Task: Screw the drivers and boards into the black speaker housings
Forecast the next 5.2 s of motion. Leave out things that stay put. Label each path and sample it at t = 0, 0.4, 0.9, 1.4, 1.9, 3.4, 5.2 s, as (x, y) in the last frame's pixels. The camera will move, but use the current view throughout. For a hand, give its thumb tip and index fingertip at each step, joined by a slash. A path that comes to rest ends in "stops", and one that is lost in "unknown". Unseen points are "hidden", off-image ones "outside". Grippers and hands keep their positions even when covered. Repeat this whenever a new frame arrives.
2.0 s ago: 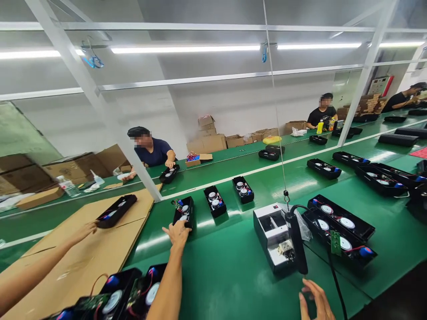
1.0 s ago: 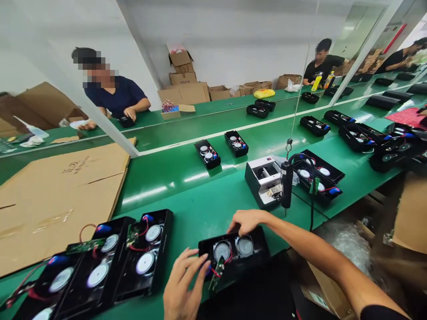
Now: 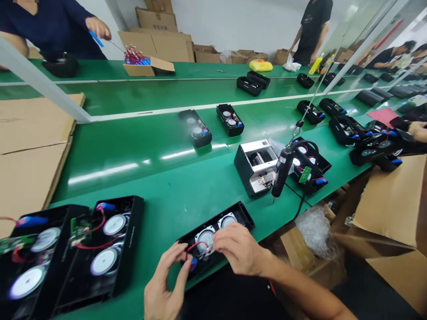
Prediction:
black speaker housing with two drivers: (215, 238) (215, 239) (219, 238) (216, 223) (219, 223) (219, 233) (220, 232)
black electric screwdriver: (282, 172) (282, 172) (282, 172) (282, 172) (282, 172) (294, 178) (318, 202)
left hand: (185, 261)/(185, 249) (209, 265)/(210, 255) (208, 261)/(217, 246) (211, 244)/(202, 242) (212, 245)/(204, 244) (217, 254)/(213, 253) (216, 251)/(213, 253)
right hand: (220, 247)/(213, 252) (221, 253)/(224, 256) (225, 255)/(222, 256) (218, 235)/(209, 237) (211, 241)/(202, 234) (271, 182)/(278, 174) (273, 193)/(278, 186)

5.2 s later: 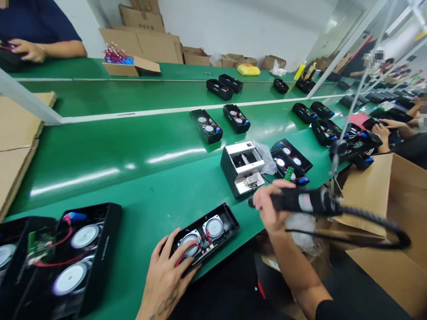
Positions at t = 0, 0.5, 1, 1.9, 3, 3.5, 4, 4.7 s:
black speaker housing with two drivers: (203, 237) (203, 239) (205, 235) (205, 235) (183, 172) (173, 144) (188, 134) (188, 134)
black speaker housing with two drivers: (75, 260) (75, 260) (75, 260) (75, 260) (75, 260) (75, 260) (39, 288) (167, 258)
black electric screwdriver: (294, 201) (269, 172) (238, 240) (214, 256) (261, 177) stops
left hand: (199, 258)/(196, 260) (200, 258)/(195, 260) (204, 253)/(204, 249) (201, 253)/(208, 242) unknown
right hand: (252, 195)/(258, 188) (250, 181)/(257, 174) (195, 259)/(203, 234) (181, 270)/(188, 257) (260, 198)/(270, 189) unknown

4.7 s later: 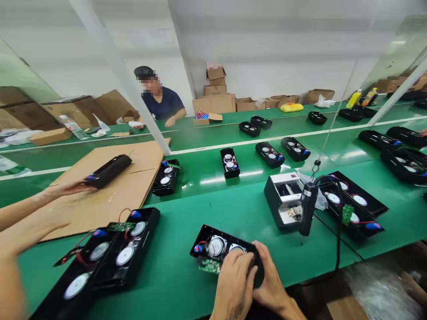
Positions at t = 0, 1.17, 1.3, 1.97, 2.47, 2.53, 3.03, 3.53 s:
black speaker housing with two drivers: (225, 256) (246, 249) (247, 249) (249, 245) (252, 238) (252, 239) (250, 248) (250, 250)
black electric screwdriver: (308, 208) (308, 208) (308, 208) (308, 208) (308, 208) (308, 208) (308, 208) (323, 221)
left hand: (247, 265)/(253, 257) (238, 274)/(239, 266) (239, 277)/(241, 269) (240, 267)/(244, 260) (241, 263)/(235, 256) (241, 262)/(236, 256) (240, 272)/(240, 266) (239, 277)/(237, 274)
right hand: (249, 277)/(255, 243) (253, 271)/(244, 277) (255, 277)/(245, 279) (252, 270)/(242, 264) (247, 259)/(236, 248) (245, 260)/(235, 247) (270, 237)/(268, 228) (303, 218)/(309, 213)

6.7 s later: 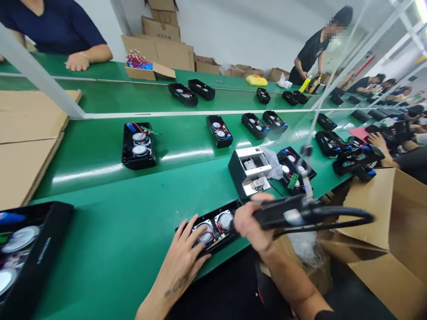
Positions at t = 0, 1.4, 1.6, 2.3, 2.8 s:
black speaker housing with two drivers: (213, 228) (215, 229) (215, 229) (215, 228) (222, 225)
black electric screwdriver: (277, 214) (275, 212) (275, 213) (278, 211) (297, 214)
left hand: (206, 248)/(207, 245) (226, 238)/(227, 236) (226, 237)/(226, 236) (225, 238)/(226, 234) (231, 237)/(233, 239)
right hand: (237, 213)/(246, 201) (243, 217)/(252, 206) (242, 217)/(248, 206) (247, 214)/(255, 205) (266, 220)/(271, 210)

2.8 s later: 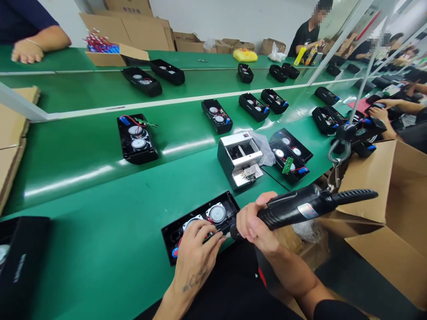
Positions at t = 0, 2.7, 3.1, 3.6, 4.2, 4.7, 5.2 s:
black speaker housing with two drivers: (202, 227) hidden (53, 130) stops
black speaker housing with two drivers: (137, 138) (137, 138) (137, 138) (156, 200) (204, 271) (187, 265) (191, 242)
black electric screwdriver: (284, 211) (256, 171) stops
right hand: (249, 218)/(257, 206) (245, 208)/(250, 198) (237, 209)/(237, 201) (225, 206)/(221, 201) (223, 211)/(201, 215) (194, 232)/(188, 232) (216, 244)/(214, 251)

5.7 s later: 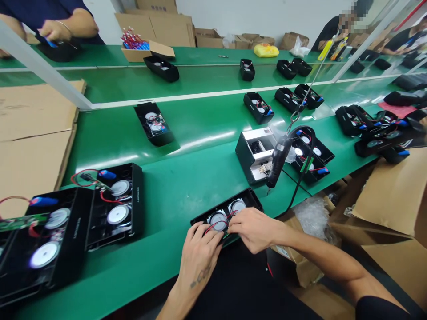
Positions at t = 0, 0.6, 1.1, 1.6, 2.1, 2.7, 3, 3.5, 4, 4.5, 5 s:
black speaker housing with two drivers: (227, 216) (222, 208) (222, 206) (222, 206) (223, 206) (226, 215) stops
black electric screwdriver: (278, 163) (278, 163) (278, 163) (278, 163) (278, 163) (278, 163) (285, 167) (311, 148) (321, 194) (299, 198) hidden
left hand: (218, 239)/(224, 234) (218, 219)/(212, 212) (218, 218)/(211, 212) (219, 218)/(211, 211) (219, 219)/(211, 214) (217, 234)/(221, 233) (217, 232)/(221, 232) (217, 228)/(220, 230) stops
right hand: (240, 235)/(230, 236) (226, 207)/(217, 210) (219, 218)/(215, 208) (220, 216)/(215, 208) (218, 220)/(215, 208) (277, 174)/(287, 162) (267, 176)/(273, 168) (281, 148)/(288, 146) (275, 200)/(287, 183) (259, 205)/(267, 189) unknown

